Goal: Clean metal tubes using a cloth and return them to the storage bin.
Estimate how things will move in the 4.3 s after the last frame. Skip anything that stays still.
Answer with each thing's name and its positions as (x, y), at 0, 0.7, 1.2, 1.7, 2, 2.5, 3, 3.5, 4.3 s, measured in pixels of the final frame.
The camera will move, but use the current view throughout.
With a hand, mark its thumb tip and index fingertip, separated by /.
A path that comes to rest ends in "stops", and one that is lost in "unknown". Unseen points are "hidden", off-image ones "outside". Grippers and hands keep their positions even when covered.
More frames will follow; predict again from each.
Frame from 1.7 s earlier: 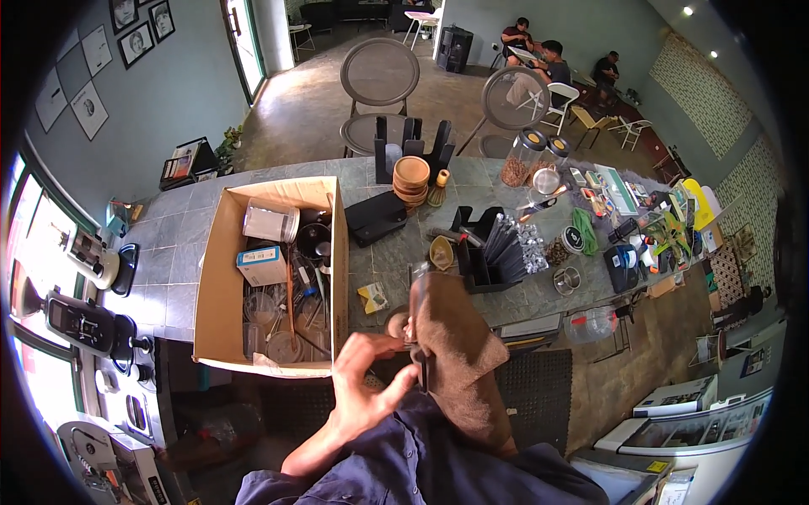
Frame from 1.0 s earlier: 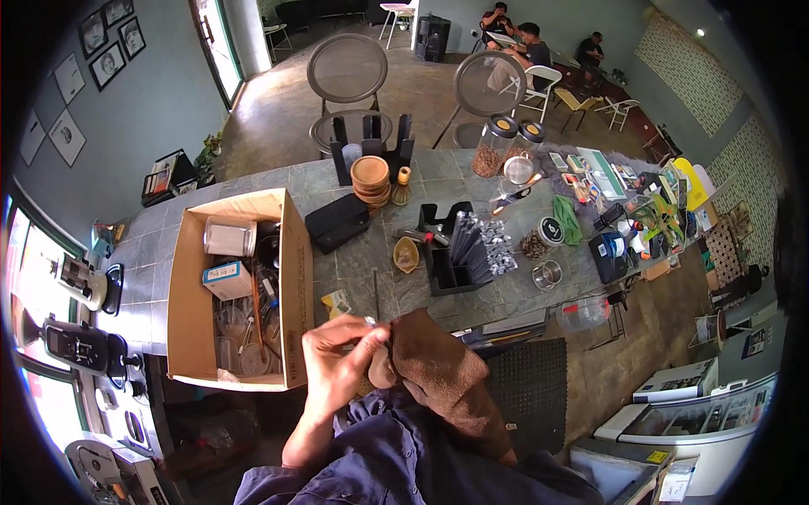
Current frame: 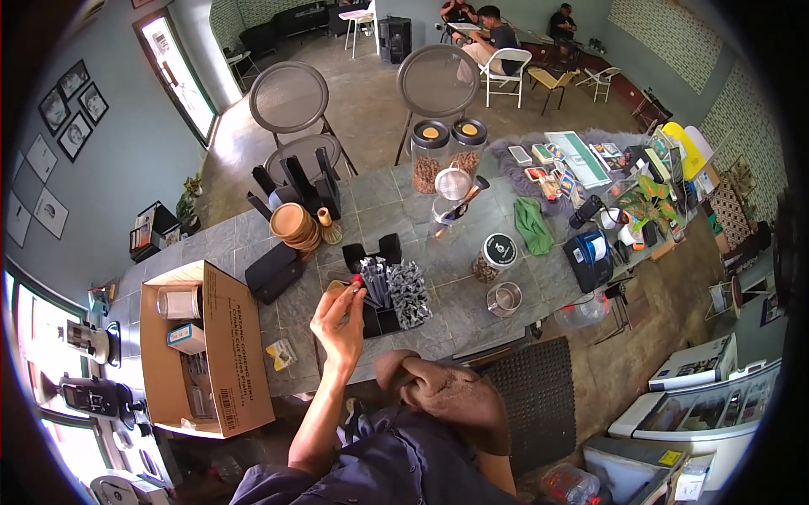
brown cloth: (449, 396) (437, 406) (316, 416) (291, 459) (288, 456) (256, 452) (275, 455) (263, 439) (286, 464)
thin dark wrapped tube: hidden hidden hidden hidden hidden (241, 388) (262, 413) (250, 430) (240, 422)
left hand: (360, 292)/(356, 284) (303, 362)/(287, 333) (217, 357)/(215, 356) (253, 374)/(247, 369) (216, 398)/(210, 394) (232, 439)/(231, 433) (250, 452)/(244, 449) (246, 458)/(242, 457) (223, 438)/(218, 420)
right hand: (415, 390)/(415, 367) (386, 410)/(384, 394) (276, 425)/(270, 409) (255, 442)/(260, 423) (258, 443)/(258, 429) (241, 417)/(227, 410) (248, 412)/(243, 396) (250, 393)/(241, 405) (258, 432)/(254, 425)

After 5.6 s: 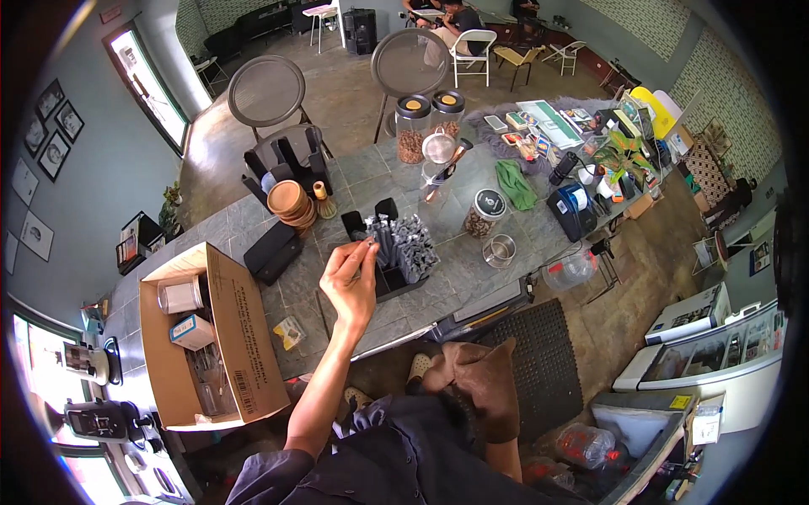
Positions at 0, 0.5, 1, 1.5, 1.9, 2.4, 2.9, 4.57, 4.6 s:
brown cloth: (480, 383) (483, 364) (411, 387) (370, 411) (350, 415) (336, 426) (302, 418) (317, 411) (314, 412)
bunch of shiny wrapped tubes: hidden hidden hidden hidden hidden (221, 372) (232, 370) (288, 365) (288, 366)
left hand: (373, 249)/(368, 243) (375, 280)/(360, 270) (206, 329)/(208, 332) (244, 357)/(242, 352) (239, 369)/(234, 366) (211, 408)/(204, 410) (244, 438)/(237, 439) (268, 415)/(271, 410) (267, 414)/(270, 409)
right hand: (451, 363)/(458, 374) (449, 356)/(459, 354) (387, 384)/(371, 364) (347, 413)/(346, 392) (320, 414)/(324, 401) (307, 405)/(307, 408) (253, 392)/(266, 377) (275, 377)/(277, 375) (271, 378)/(273, 375)

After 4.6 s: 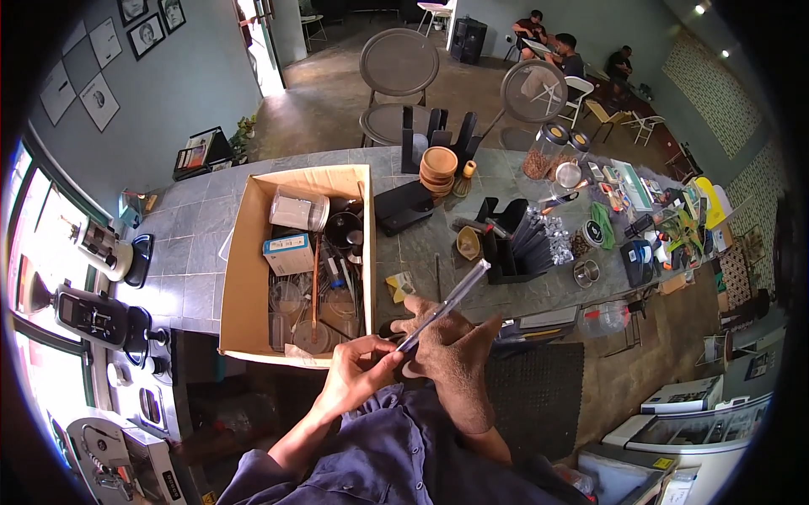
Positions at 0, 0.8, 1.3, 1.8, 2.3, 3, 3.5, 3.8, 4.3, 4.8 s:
brown cloth: (455, 362) (455, 368) (454, 373) (439, 372) (438, 383) (458, 358) (504, 329) (465, 344) (452, 373) (463, 364)
bunch of shiny wrapped tubes: (442, 311) (445, 305) (445, 309) (400, 280) (430, 299) (444, 308) (450, 327) (428, 293) (458, 304) (459, 303)
left hand: (398, 358)/(397, 354) (408, 358)/(404, 356) (410, 363)/(406, 361) (391, 347)/(390, 345) (401, 356)/(402, 356) (410, 358)/(409, 358) (414, 370)/(416, 368) (406, 352)/(408, 351) (417, 355)/(417, 353) (422, 356)/(419, 356)
right hand: (422, 318)/(411, 318) (462, 327)/(421, 323) (444, 319)/(416, 326) (401, 352)/(409, 322) (391, 340)/(425, 320) (404, 360)/(414, 345) (525, 280)/(507, 286) (475, 309)/(450, 298) (398, 365)/(413, 322) (405, 352)/(435, 294)

